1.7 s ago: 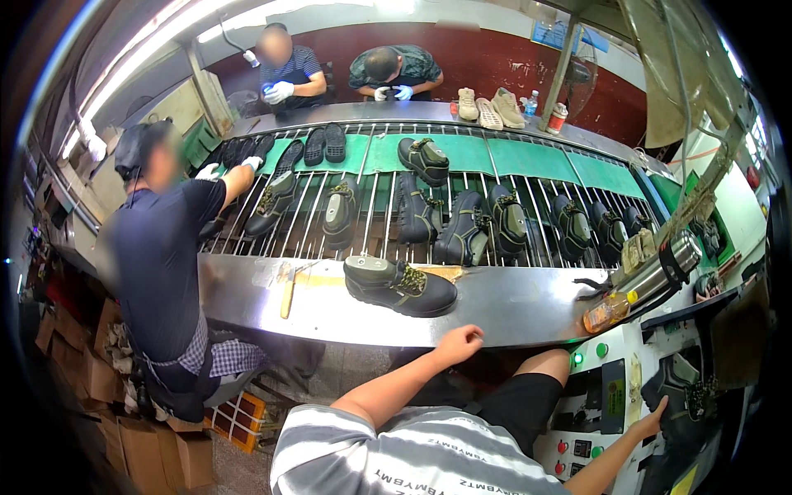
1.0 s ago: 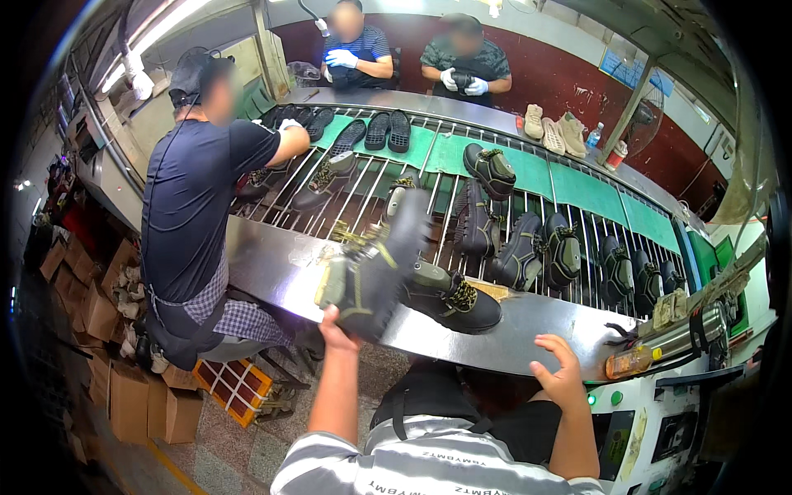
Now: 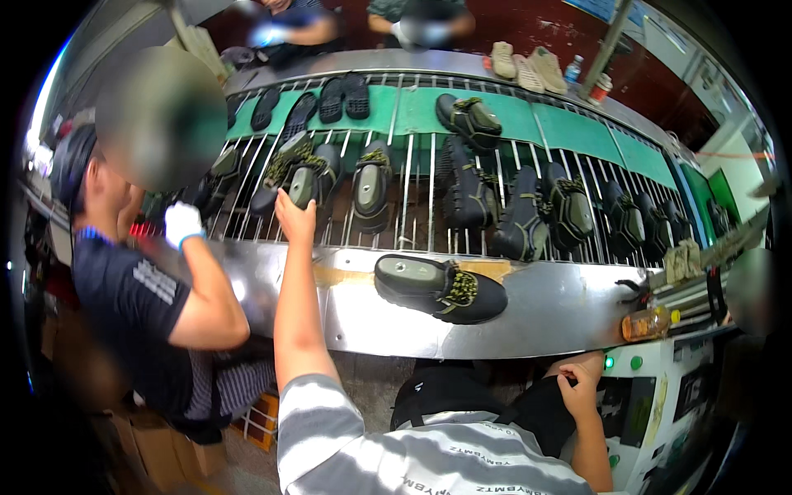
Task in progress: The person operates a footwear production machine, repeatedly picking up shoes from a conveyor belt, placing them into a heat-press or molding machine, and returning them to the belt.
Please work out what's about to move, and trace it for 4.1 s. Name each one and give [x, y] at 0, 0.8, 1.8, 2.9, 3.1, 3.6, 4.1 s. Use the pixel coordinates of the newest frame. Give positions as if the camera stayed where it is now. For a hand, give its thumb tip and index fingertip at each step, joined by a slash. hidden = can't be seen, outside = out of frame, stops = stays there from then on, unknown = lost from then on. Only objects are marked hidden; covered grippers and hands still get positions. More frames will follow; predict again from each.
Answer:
black safety shoe with yellow laces: [316, 182] [362, 190] stops
black safety shoe with yellow laces: [441, 288] [447, 299] [707, 400] hidden hidden hidden hidden
left hand: [317, 199]/[285, 186] [439, 308]/[425, 291] [533, 324]/[533, 327] [600, 342]/[601, 342] [554, 260]/[557, 256] [479, 227]/[476, 198] [490, 209]/[475, 178]
right hand: [561, 379]/[563, 372] [551, 407]/[554, 400] [719, 393]/[724, 406] [556, 437]/[556, 436] [562, 413]/[563, 415] stops

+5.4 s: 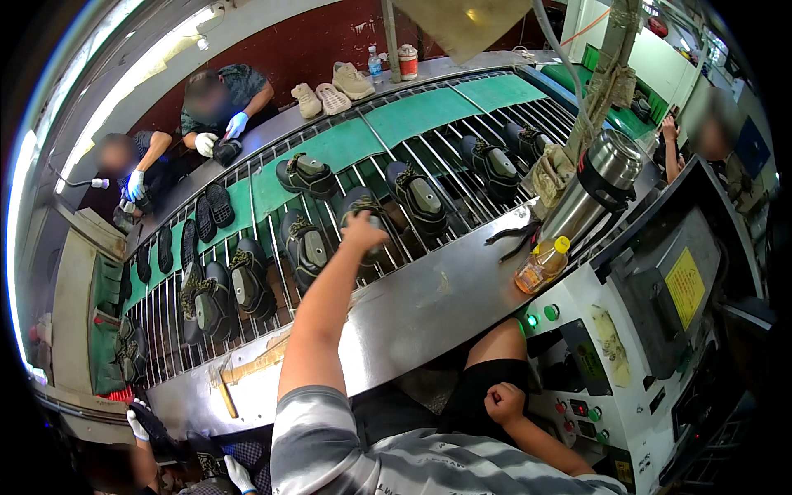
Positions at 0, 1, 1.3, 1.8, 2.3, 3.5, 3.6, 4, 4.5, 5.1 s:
black safety shoe with yellow laces: [365, 223] [386, 212] stops
black safety shoe with yellow laces: [306, 176] [306, 176] [306, 176] [306, 176] [306, 176] [306, 176] [306, 176] [306, 176] [326, 164] [371, 138]
left hand: [381, 238]/[367, 214] [381, 287]/[376, 282] [375, 353]/[377, 349] [374, 342]/[375, 339] [439, 378]/[440, 366] [177, 339]/[170, 337] [178, 337]/[169, 337] [269, 221]/[246, 217] [344, 150]/[313, 169] [370, 149]/[355, 164]
right hand: [492, 393]/[494, 396] [700, 363]/[715, 360] [695, 346]/[710, 342] [707, 372]/[719, 377] [692, 404]/[706, 410] [434, 340]/[438, 339] [444, 333]/[446, 332] [459, 304]/[462, 305] [457, 314]/[461, 315] [453, 305]/[457, 306]

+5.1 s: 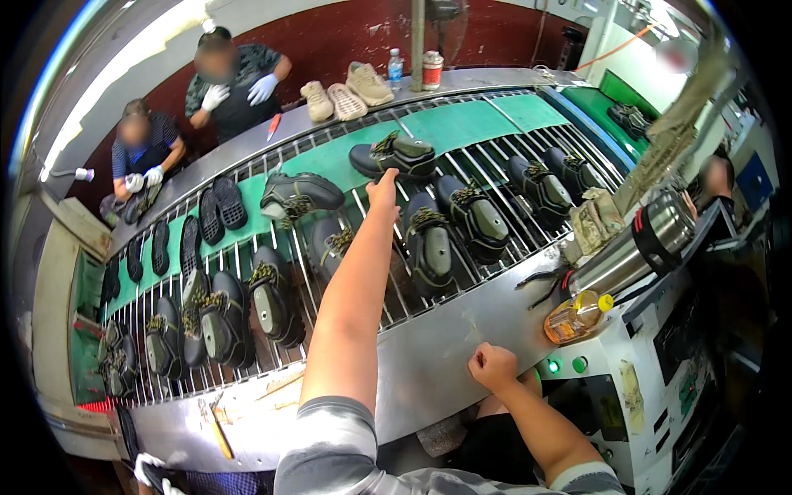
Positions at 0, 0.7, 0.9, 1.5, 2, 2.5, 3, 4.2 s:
black safety shoe with yellow laces: [394, 157] [387, 158] [389, 158] [405, 164] [407, 158] [423, 158] [474, 403] [697, 429]
left hand: [395, 171]/[372, 185] [419, 138]/[382, 167] [419, 147]/[383, 172] [413, 148]/[398, 156] [408, 155]/[407, 170] [409, 159]/[423, 162] [434, 437]/[482, 414] [542, 449]/[543, 448]
right hand: [477, 357]/[482, 358] [475, 368]/[481, 370] [476, 367]/[481, 368] [477, 358]/[481, 358] [473, 363]/[478, 363] [472, 365]/[477, 365] [505, 399]/[477, 386] [706, 422]/[717, 421]

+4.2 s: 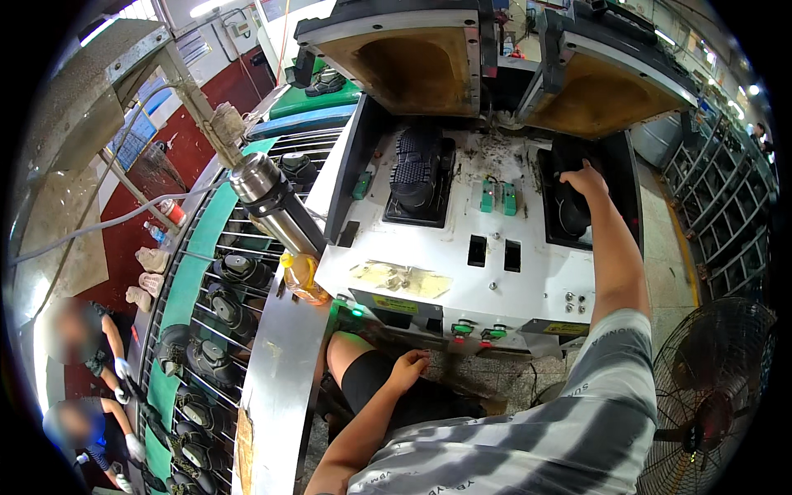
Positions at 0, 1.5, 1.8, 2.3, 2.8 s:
black safety shoe with yellow laces: [417, 167] hidden [457, 125] [333, 263] [242, 472]
left hand: [426, 359]/[430, 357] [283, 451]/[283, 449] [278, 446]/[280, 446] [294, 439]/[279, 421] outside/[249, 491]
right hand: [567, 178]/[588, 161] [427, 141]/[461, 124] [436, 166]/[472, 153] [340, 308]/[336, 294] [272, 443]/[259, 434]

